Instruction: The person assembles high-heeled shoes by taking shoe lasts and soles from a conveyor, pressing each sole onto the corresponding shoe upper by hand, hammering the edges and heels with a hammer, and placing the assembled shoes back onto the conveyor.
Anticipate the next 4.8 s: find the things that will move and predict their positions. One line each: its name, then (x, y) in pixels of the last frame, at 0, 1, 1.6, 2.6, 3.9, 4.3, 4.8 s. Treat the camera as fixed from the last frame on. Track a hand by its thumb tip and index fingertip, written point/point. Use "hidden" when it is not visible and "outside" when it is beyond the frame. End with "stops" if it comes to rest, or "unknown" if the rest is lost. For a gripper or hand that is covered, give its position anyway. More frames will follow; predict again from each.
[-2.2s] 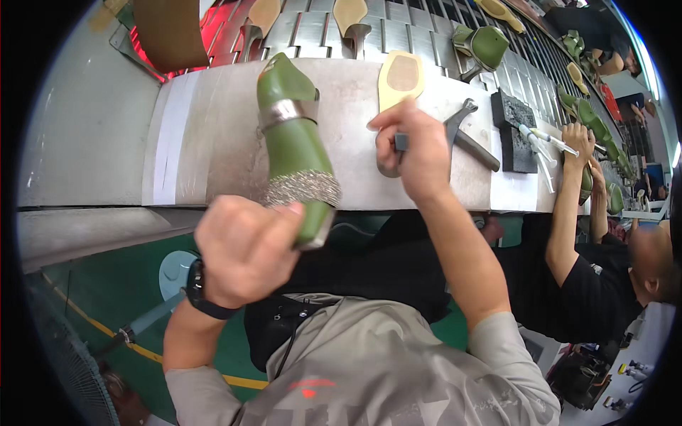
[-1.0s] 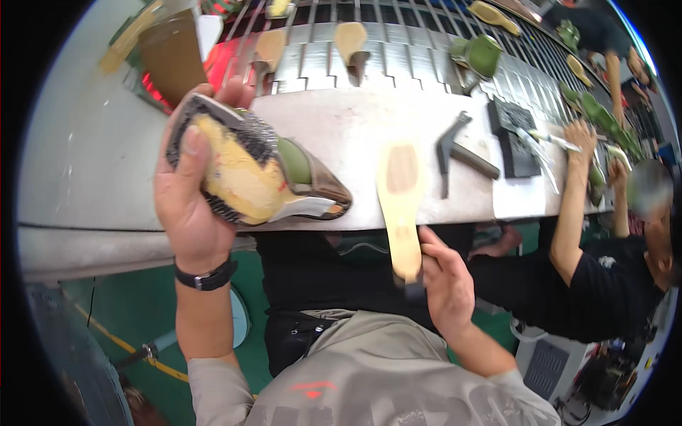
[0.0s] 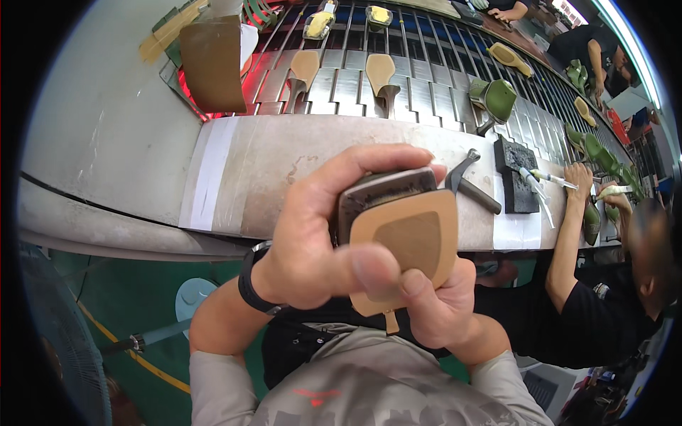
green shoe last with silver upper: (378, 197) (384, 211) (391, 201) (342, 217) (346, 196) (326, 192) (376, 204)
tan sole with silver heel: (405, 250) (415, 247) (446, 206) (344, 267) (376, 182) (354, 177) (422, 204)
left hand: (373, 267)/(410, 144) (425, 263)/(431, 157) (414, 111)/(452, 107) (294, 233)/(339, 176) (346, 58)/(367, 46) (334, 61)/(358, 48) (360, 86)/(401, 104)
right hand: (398, 266)/(380, 278) (418, 267)/(391, 265) (461, 188)/(424, 188) (372, 282)/(383, 289) (388, 176)/(359, 191) (356, 179)/(338, 191) (457, 125)/(444, 111)

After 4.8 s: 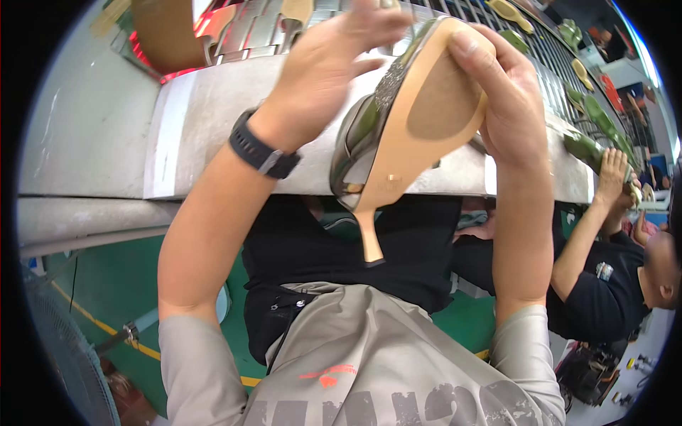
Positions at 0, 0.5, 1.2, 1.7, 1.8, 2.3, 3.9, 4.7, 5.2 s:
green shoe last with silver upper: (368, 133) (335, 170) (341, 141) (332, 149) (333, 149) (334, 151) (355, 157) (343, 131) (336, 128)
tan sole with silver heel: (421, 133) (366, 154) (386, 191) (352, 136) (353, 136) (364, 146) (390, 140) (341, 166) (333, 156)
left hand: (348, 1)/(394, 27) (327, 44)/(357, 69) (314, 42)/(369, 88) (311, 51)/(366, 98) (311, 52)/(364, 98) (364, 32)/(379, 77) (401, 60)/(394, 63) (334, 181)/(317, 122) (338, 175)/(322, 118)
right hand: (463, 43)/(443, 36) (395, 209)/(405, 173) (404, 232)/(366, 196) (375, 142)/(334, 145) (374, 142)/(334, 145) (379, 90)/(360, 117) (374, 127)/(369, 113) (358, 164)/(359, 106) (340, 158)/(348, 108)

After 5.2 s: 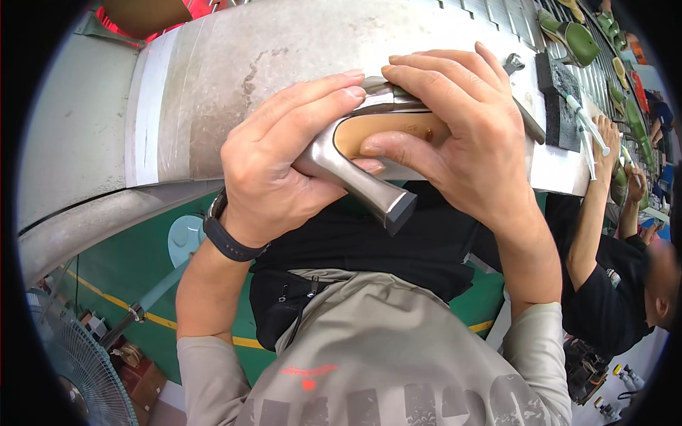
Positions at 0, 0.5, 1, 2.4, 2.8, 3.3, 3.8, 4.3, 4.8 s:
green shoe last with silver upper: (378, 98) (386, 67) (396, 50) (381, 70) (423, 68) (429, 66) (415, 84) (434, 81) (433, 83)
tan sole with silver heel: (373, 138) (397, 115) (397, 89) (424, 127) (432, 113) (431, 112) (435, 113) (453, 91) (447, 102)
shoemaker's hammer: (520, 101) (520, 101) (520, 101) (520, 101) (520, 101) (520, 101) (501, 96) (542, 117) (543, 74)
left hand: (377, 163)/(362, 84) (384, 134)/(363, 58) (350, 135)/(381, 39) (424, 153)/(405, 84) (411, 114)/(410, 29) (408, 113)/(423, 32) (420, 126)/(433, 36) (436, 117)/(467, 24) (421, 123)/(441, 23)
right hand: (381, 140)/(398, 72) (425, 136)/(409, 54) (406, 94)/(406, 24) (425, 113)/(409, 54) (445, 102)/(441, 22) (436, 98)/(434, 28) (516, 118)/(511, 82) (538, 102)/(509, 81) (515, 81)/(494, 67)

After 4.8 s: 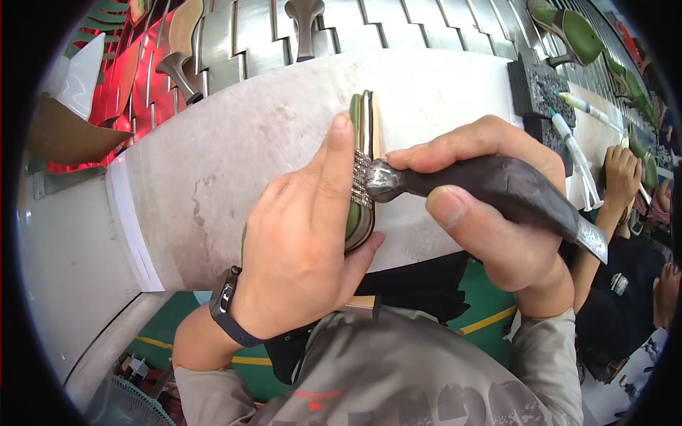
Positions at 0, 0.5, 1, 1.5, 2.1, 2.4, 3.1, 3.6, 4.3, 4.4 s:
green shoe last with silver upper: (355, 192) (353, 199) (348, 197) (331, 202) (331, 206) (331, 202) (346, 177) (247, 326) (283, 356) (286, 358)
tan sole with silver heel: (373, 213) (371, 214) (368, 207) (339, 252) (331, 257) (333, 252) (364, 205) (305, 331) (408, 382) (405, 385)
shoemaker's hammer: (485, 186) (469, 190) (367, 347) (359, 336) (343, 331) (348, 341) (448, 139) (493, 264) hidden hidden
left hand: (359, 226)/(344, 112) (361, 225)/(343, 109) (356, 227)/(334, 115) (324, 236)/(316, 168) (308, 219)/(311, 170) (308, 216)/(309, 167) (359, 213)/(328, 114) (364, 343)/(232, 199) (415, 338)/(434, 408) (413, 343)/(420, 411)
right hand: (440, 204)/(422, 162) (442, 178)/(420, 144) (345, 306)/(353, 281) (347, 315)/(341, 290) (343, 309)/(345, 294) (353, 295)/(346, 280) (410, 73)/(399, 66) (469, 166)/(450, 141) unknown

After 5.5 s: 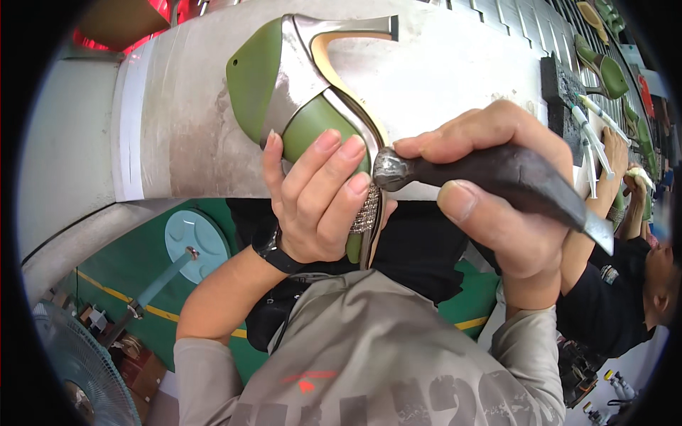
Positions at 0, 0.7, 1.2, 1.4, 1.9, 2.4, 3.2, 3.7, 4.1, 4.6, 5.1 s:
green shoe last with silver upper: (304, 122) (316, 120) (312, 123) (310, 117) (315, 127) (318, 133) (310, 125) (315, 139) (323, 130) (374, 76) (450, 77)
tan sole with silver heel: (352, 96) (371, 92) (370, 91) (361, 92) (361, 103) (369, 117) (360, 101) (352, 120) (379, 139) (452, 37) (487, 77)
shoemaker's hammer: (490, 179) (423, 323) (433, 305) (477, 238) (499, 174) (464, 72) (439, 57) (418, 63) (425, 66) (568, 196) hidden
left hand: (387, 194)/(362, 171) (399, 194)/(370, 156) (403, 198)/(375, 162) (375, 178)/(372, 160) (376, 197)/(376, 185) (388, 221)/(388, 206) (371, 206)/(377, 188) (328, 143)/(301, 36) (331, 146)/(363, 73) (417, 243)/outside (520, 205)/outside
right hand: (457, 198)/(446, 149) (378, 305)/(378, 285) (405, 306)/(423, 276) (449, 260)/(463, 204) (464, 169)/(455, 139) (409, 71)/(406, 74) (404, 16)/(392, 25) outside/(376, 22) outside/(386, 17) (641, 188)/(621, 160) unknown

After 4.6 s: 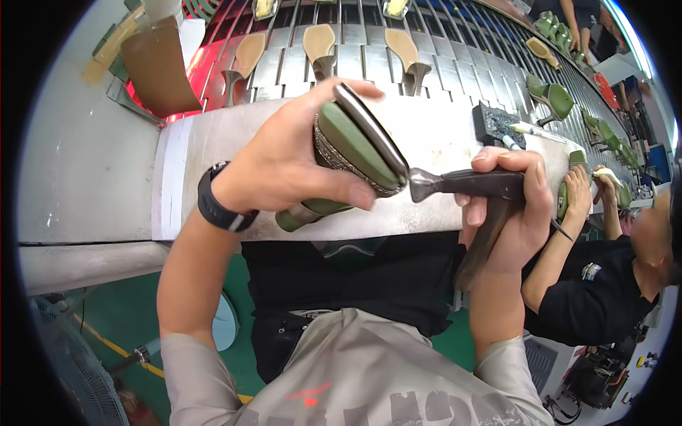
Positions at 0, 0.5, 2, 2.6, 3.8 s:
green shoe last with silver upper: (346, 154) (374, 150) (469, 40) (458, 54) (458, 54)
tan sole with silver heel: (378, 130) (397, 144) (454, 67) (448, 66) (448, 66)
shoemaker's hammer: (485, 197) (558, 211) (389, 158) stops
tan sole with silver heel: (406, 56) (406, 56) (406, 56) (409, 56) (405, 84)
left hand: (370, 218)/(373, 91) (427, 200)/(403, 95) (306, 200)/(301, 190) (322, 178)/(323, 169) (402, 14)/outside
right hand: (530, 164)/(500, 155) (649, 221)/(599, 175) (466, 37)/(473, 41) (413, 73)/(420, 69) (438, 112)/(413, 104)

